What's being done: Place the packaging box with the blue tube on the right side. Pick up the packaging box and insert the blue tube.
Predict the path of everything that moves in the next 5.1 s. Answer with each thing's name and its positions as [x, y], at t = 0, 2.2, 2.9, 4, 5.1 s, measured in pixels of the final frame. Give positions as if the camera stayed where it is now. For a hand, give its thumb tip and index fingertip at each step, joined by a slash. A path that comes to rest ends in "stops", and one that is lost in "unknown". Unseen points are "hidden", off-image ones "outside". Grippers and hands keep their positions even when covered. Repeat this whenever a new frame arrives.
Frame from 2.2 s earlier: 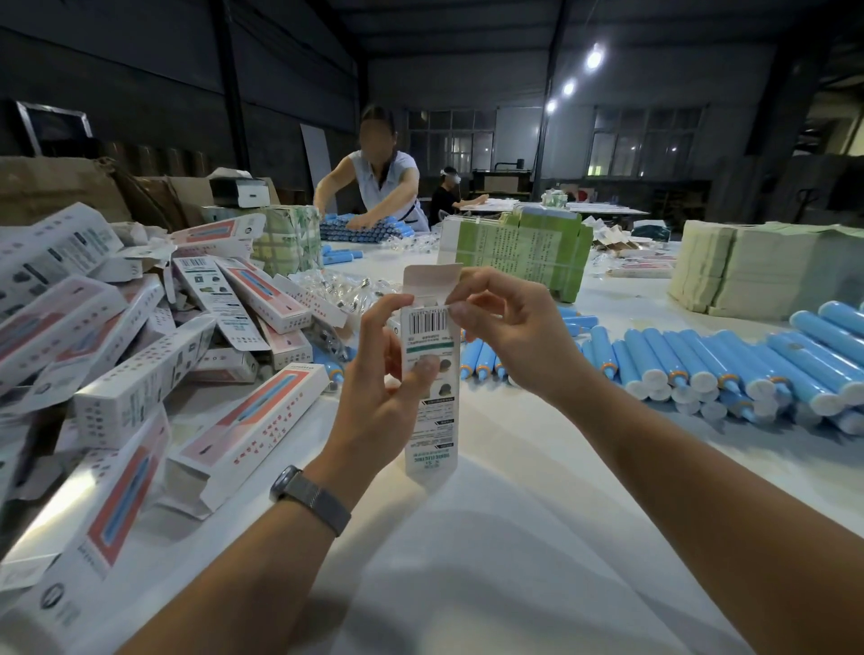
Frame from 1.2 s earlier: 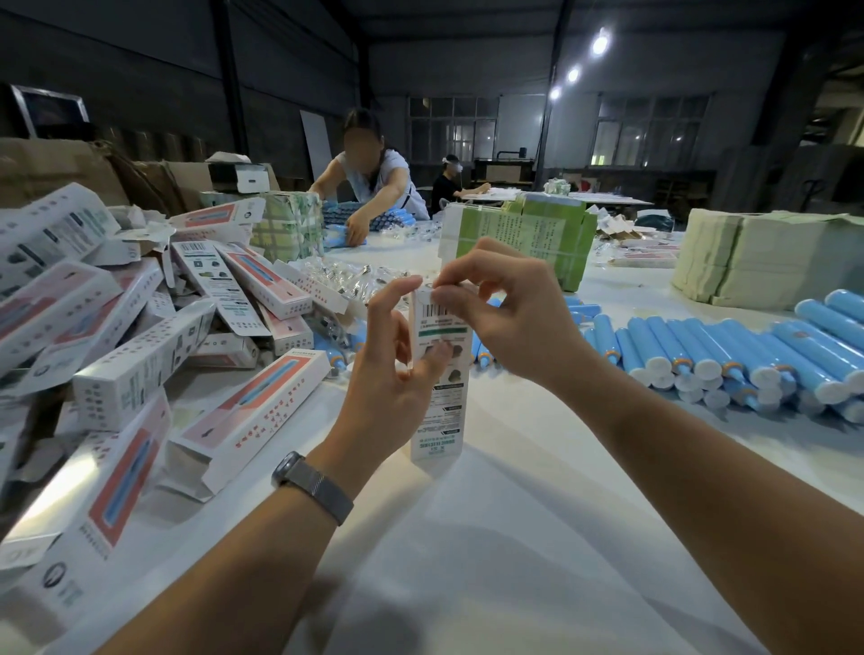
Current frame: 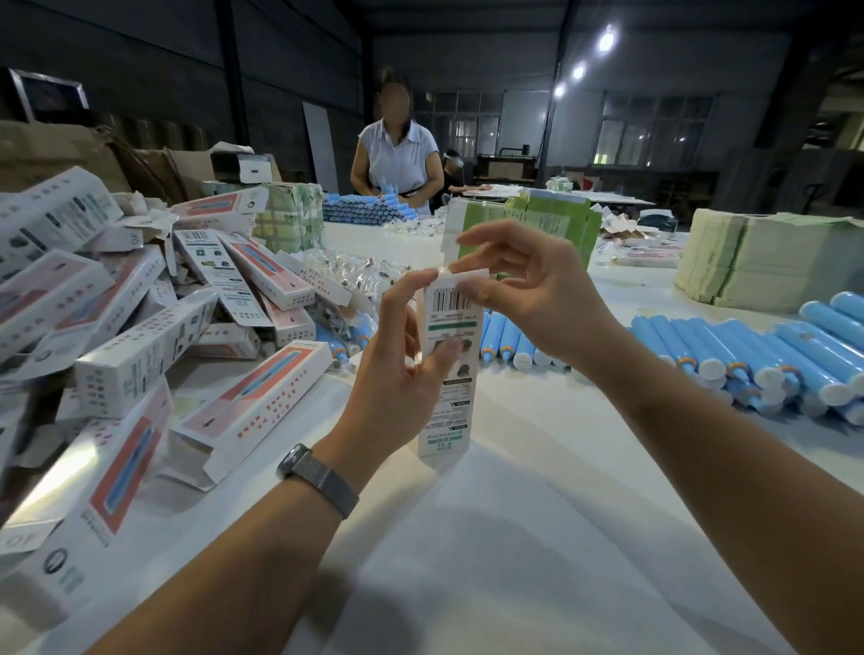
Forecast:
white and pink packaging box: [450, 367] outside hidden hidden hidden
white and pink packaging box: [254, 405] hidden [242, 424] [453, 348] [444, 339]
left hand: [452, 337]/[442, 273] [441, 365]/[451, 359] [320, 396]/[334, 343] [466, 330]/[462, 322] [470, 367]/[441, 321]
right hand: [459, 286]/[456, 253] [837, 403]/[827, 382] [447, 347]/[434, 337] [452, 347]/[440, 334] [657, 254]/[678, 228]

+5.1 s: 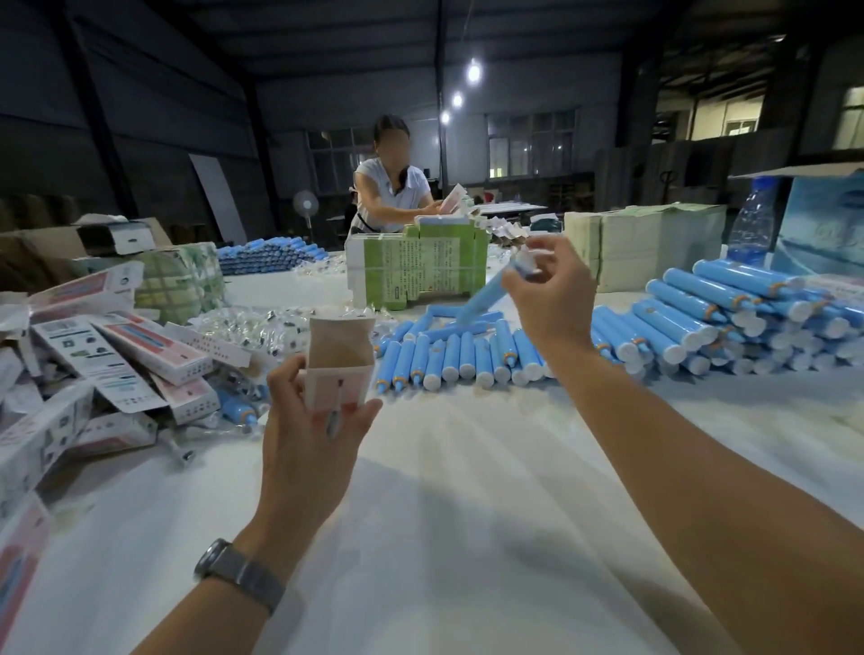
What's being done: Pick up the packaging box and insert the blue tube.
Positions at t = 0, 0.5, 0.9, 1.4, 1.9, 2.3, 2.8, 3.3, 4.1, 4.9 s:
white and pink packaging box: [337, 382] [314, 377] [315, 371] [330, 369] [305, 365] [228, 365] [236, 361] [248, 358] [294, 365] [344, 399]
blue tube with orange ring: [491, 290] [418, 232] [399, 261] [364, 275] hidden hidden hidden hidden hidden hidden
left hand: [369, 403]/[322, 369] [352, 395]/[287, 358] [350, 391]/[285, 358] [360, 395]/[296, 357] [340, 381]/[272, 356] [251, 383]/[200, 373] [251, 386]/[208, 360] [259, 387]/[219, 363] [306, 383]/[268, 362] [348, 380]/[289, 322]
right hand: [510, 269]/[520, 245] [449, 235]/[464, 223] [372, 249]/[366, 252] [319, 310]/[396, 188] [333, 311]/[351, 320] [340, 356]/[340, 350] [275, 387]/[279, 384] [301, 365]/[297, 374] [328, 281]/[329, 283] [353, 332]/[330, 294]

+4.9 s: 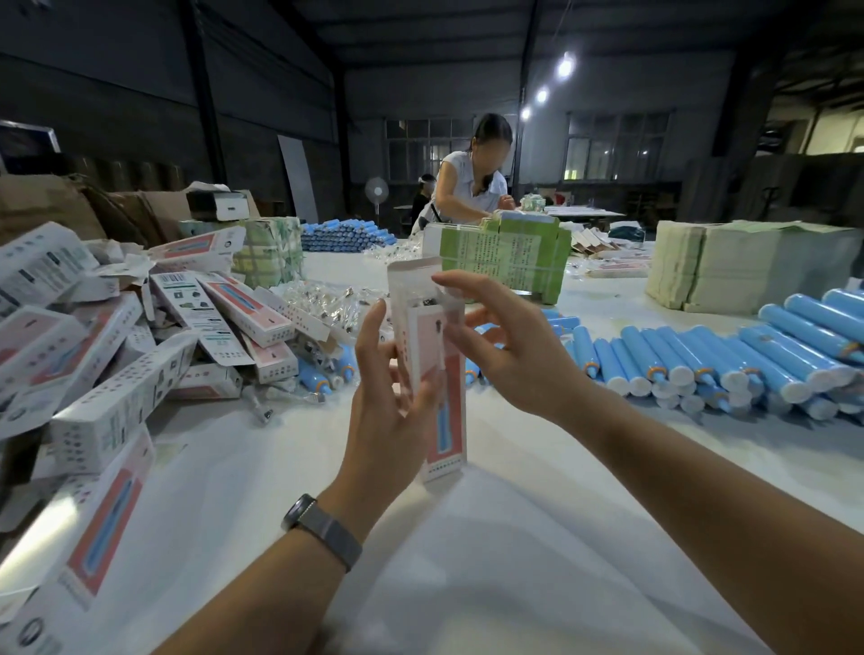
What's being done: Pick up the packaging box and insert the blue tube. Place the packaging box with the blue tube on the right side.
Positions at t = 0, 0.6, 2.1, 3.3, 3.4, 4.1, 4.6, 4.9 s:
white and pink packaging box: [433, 385] [425, 396] [442, 405] [439, 390] [467, 377] outside outside hidden
left hand: [440, 366]/[392, 299] [413, 355]/[416, 308] [431, 355]/[425, 299] [408, 345]/[383, 313] [416, 341]/[401, 307] unknown
right hand: [448, 319]/[432, 277] [428, 332]/[441, 296] [437, 297]/[437, 300] [405, 395]/[425, 289] [428, 385]/[445, 293] outside [781, 389]/[762, 361] [424, 311]/[414, 289]

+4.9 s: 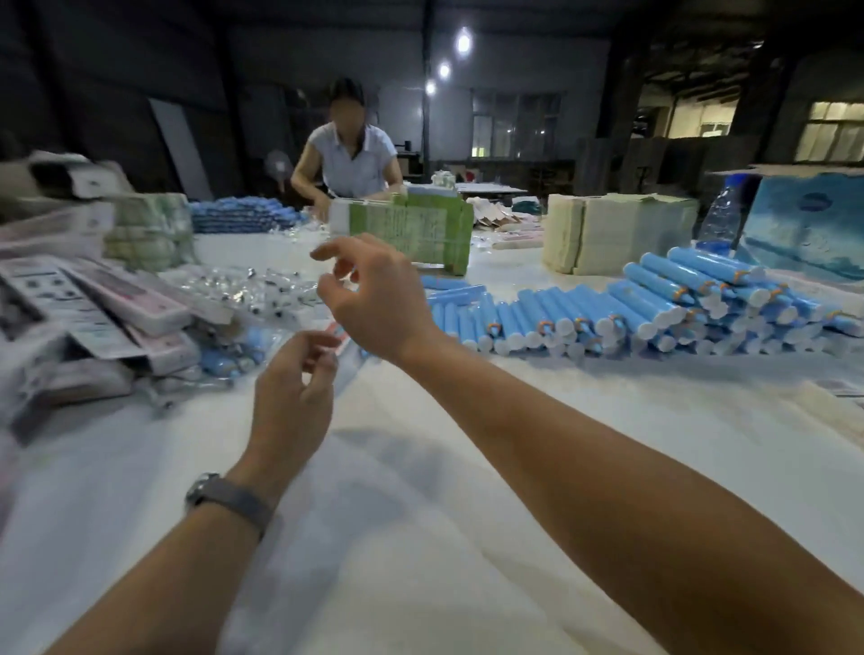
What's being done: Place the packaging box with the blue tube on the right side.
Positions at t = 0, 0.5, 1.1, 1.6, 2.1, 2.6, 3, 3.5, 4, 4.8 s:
white and pink packaging box: [67, 307] [67, 307] [154, 271] [313, 326] [327, 317] [350, 325] [373, 342] [364, 350] [378, 363] [377, 369]
blue tube with orange ring: hidden hidden hidden hidden [418, 330] [415, 329] [425, 351] [510, 296] [507, 308] [486, 329]
left hand: [332, 351]/[339, 344] [218, 363]/[206, 331] [210, 290]/[153, 220] [342, 326]/[275, 269] [361, 346]/[303, 294] [372, 349]/[325, 299] [378, 366]/[357, 315] [357, 381]/[353, 325] [370, 390]/[374, 334] [387, 389]/[378, 336]
right hand: [328, 280]/[315, 259] [270, 332]/[250, 313] [262, 308]/[246, 277] [378, 301]/[365, 280] [416, 355]/[418, 335] [411, 345]/[418, 345] [425, 373]/[443, 369] [466, 304]/[458, 309] [463, 317]/[486, 309] [448, 330]/[444, 342]

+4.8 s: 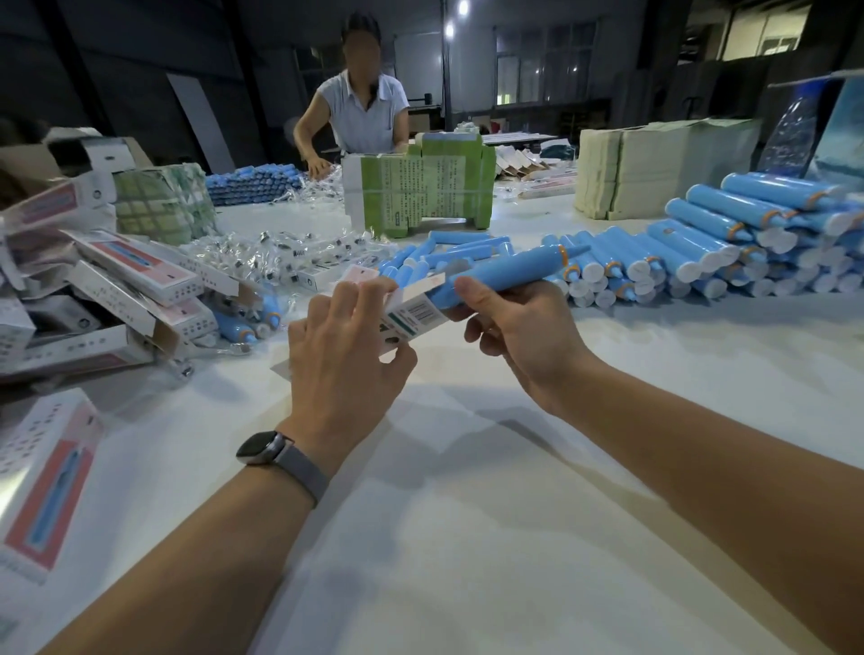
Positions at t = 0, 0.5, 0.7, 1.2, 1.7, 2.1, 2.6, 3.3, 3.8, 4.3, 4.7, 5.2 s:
white and pink packaging box: [385, 324] [388, 312] [388, 308] [362, 288] [251, 269] [244, 267] [256, 265] [374, 291] [389, 303] [454, 318] [486, 331] [459, 321]
blue tube with orange ring: [502, 274] [489, 258] [485, 257] [404, 258] hidden hidden hidden hidden hidden hidden hidden hidden
plastic-wrapped white brush head: hidden hidden hidden hidden hidden hidden hidden [437, 283] [470, 284] hidden hidden hidden
left hand: [399, 346]/[385, 290] [401, 333]/[383, 292] [401, 331]/[382, 290] [372, 309]/[345, 275] [277, 281]/[218, 269] [266, 285]/[214, 273] [279, 285]/[226, 269] [381, 317]/[351, 272] [395, 330]/[377, 281] [446, 352]/[447, 306] [488, 350]/[501, 293] [455, 294]/[438, 268]
right hand: [459, 277]/[456, 291] [505, 232]/[552, 204] [507, 235]/[554, 210] [428, 319]/[413, 283] [300, 325]/[299, 317] [279, 315]/[281, 302] [291, 292]/[299, 307] [458, 296]/[456, 285] [515, 291]/[518, 279] [486, 309]/[523, 289] [492, 330]/[500, 319] [505, 298]/[531, 256]

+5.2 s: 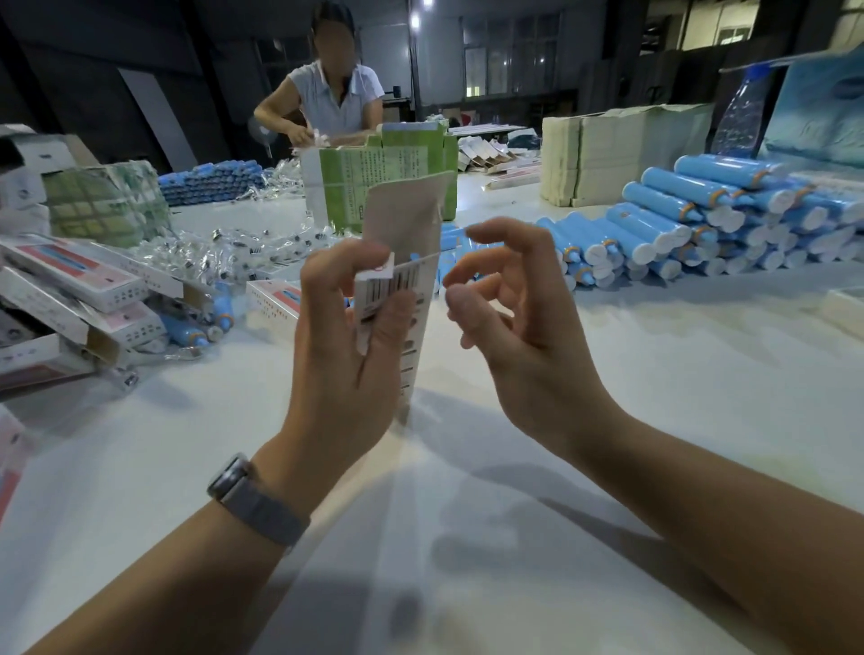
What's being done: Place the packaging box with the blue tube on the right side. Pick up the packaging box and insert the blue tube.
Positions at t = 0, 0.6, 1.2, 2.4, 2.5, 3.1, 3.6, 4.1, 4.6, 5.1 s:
white and pink packaging box: [398, 311] hidden hidden hidden hidden [379, 301] [423, 305] [666, 224] outside outside
left hand: [394, 282]/[371, 255] [375, 282]/[406, 256] [416, 285]/[401, 240] [411, 295]/[412, 269] [407, 293]/[408, 271] [400, 290]/[404, 272] [403, 303]/[409, 231] [391, 323]/[402, 286] [370, 332]/[380, 316] [373, 334]/[389, 317]
right hand: [446, 284]/[468, 240] [453, 295]/[431, 260] [450, 287]/[448, 280] [449, 286]/[486, 251] [449, 288]/[477, 266] [443, 302]/[447, 285] [404, 347]/[466, 190] [596, 230]/[585, 174] outside [468, 286]/[459, 283]

